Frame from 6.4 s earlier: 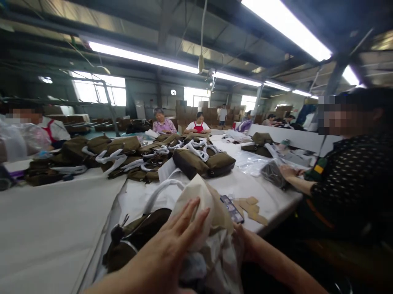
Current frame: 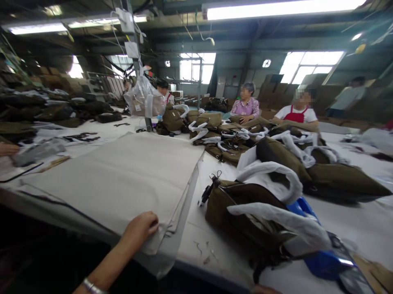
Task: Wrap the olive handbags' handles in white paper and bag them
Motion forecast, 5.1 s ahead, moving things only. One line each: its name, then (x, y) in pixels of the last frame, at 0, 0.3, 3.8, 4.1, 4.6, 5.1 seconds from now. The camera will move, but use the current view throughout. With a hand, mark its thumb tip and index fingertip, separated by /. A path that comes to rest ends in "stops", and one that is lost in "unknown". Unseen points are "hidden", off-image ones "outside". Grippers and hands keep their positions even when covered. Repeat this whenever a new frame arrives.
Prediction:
olive handbag with white-wrapped handles: (252, 222) (252, 222) (252, 222) (255, 230) hidden hidden
off-white paper sheet: (123, 180) (123, 178) hidden hidden (279, 205) (288, 213)
left hand: (155, 226)/(157, 226) (153, 222)/(154, 225) (209, 183)/(214, 183) (263, 191)/(263, 201) unknown

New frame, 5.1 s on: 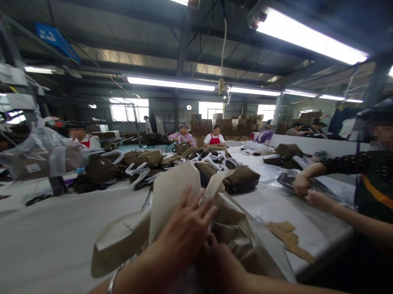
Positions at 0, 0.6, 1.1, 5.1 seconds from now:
off-white paper sheet: (193, 229) (191, 236) (194, 240) (192, 225)
left hand: (209, 237)/(214, 216) (190, 233)/(189, 212) (191, 246)/(198, 228) (193, 236)/(202, 242)
right hand: (198, 256)/(184, 241) (210, 244)/(193, 233) (231, 248)/(199, 227) (204, 212)/(186, 206)

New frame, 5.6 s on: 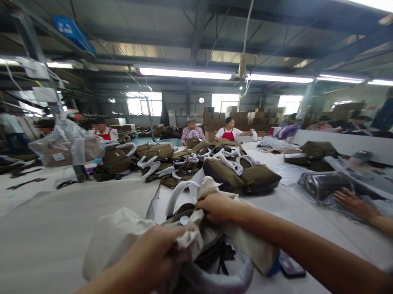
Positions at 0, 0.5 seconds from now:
right hand: (207, 218)/(200, 214) (208, 200)/(200, 197)

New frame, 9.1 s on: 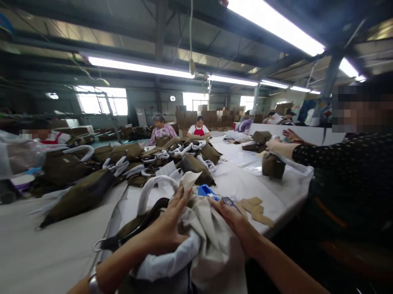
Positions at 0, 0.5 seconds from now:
olive handbag with white-wrapped handles: (154, 249) (171, 248)
off-white paper sheet: (209, 233) (200, 198)
left hand: (193, 240)/(191, 189) (191, 214)/(190, 195)
right hand: (217, 201)/(201, 199) (217, 182)/(209, 169)

